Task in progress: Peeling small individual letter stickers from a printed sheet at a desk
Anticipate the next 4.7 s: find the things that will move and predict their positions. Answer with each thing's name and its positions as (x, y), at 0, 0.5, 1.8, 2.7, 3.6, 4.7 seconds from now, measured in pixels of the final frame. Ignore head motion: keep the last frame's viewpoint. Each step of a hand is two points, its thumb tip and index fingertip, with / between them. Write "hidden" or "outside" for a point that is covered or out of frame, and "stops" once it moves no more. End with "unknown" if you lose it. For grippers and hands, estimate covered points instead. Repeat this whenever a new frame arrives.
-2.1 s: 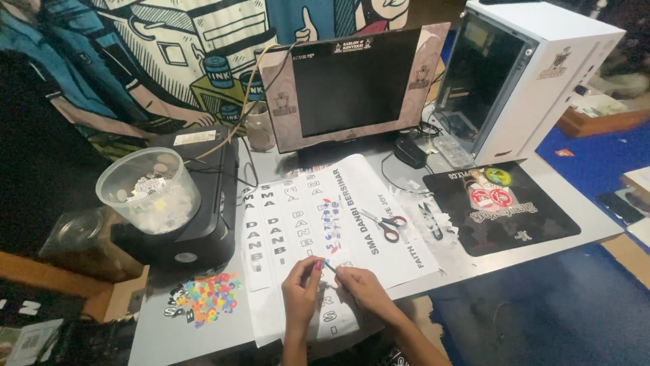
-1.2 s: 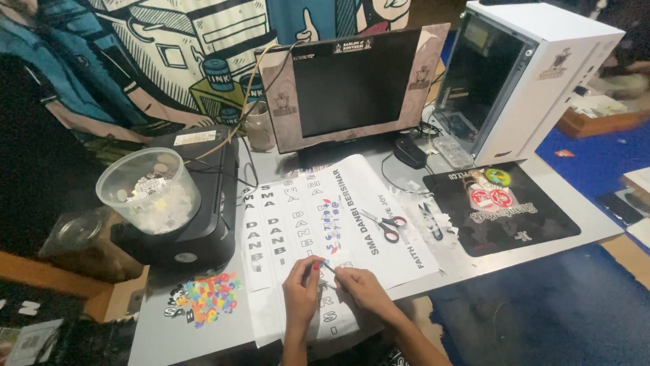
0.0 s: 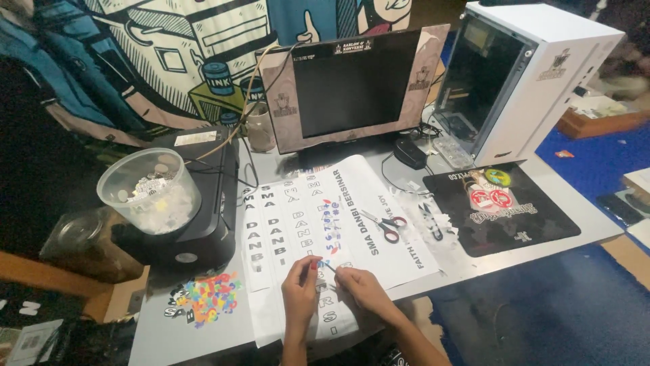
black thread snips: (334, 270) (349, 266) (356, 263) stops
small red letter sticker: (314, 264) (326, 270) (335, 274) stops
left hand: (315, 264)/(321, 259) (329, 270)/(332, 263) (335, 273)/(339, 275) stops
right hand: (338, 270)/(345, 289) (332, 275)/(334, 276) (342, 271)/(342, 275) stops

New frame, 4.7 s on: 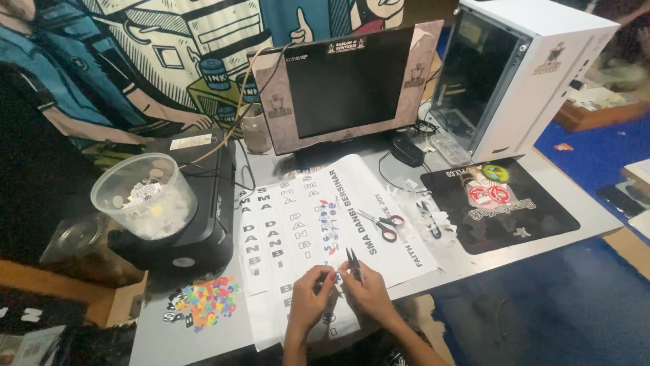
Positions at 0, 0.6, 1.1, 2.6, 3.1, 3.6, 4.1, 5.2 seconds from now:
black thread snips: (354, 265) (339, 270) stops
right hand: (342, 271)/(340, 274) (345, 266)/(338, 284) (344, 271)/(343, 289) stops

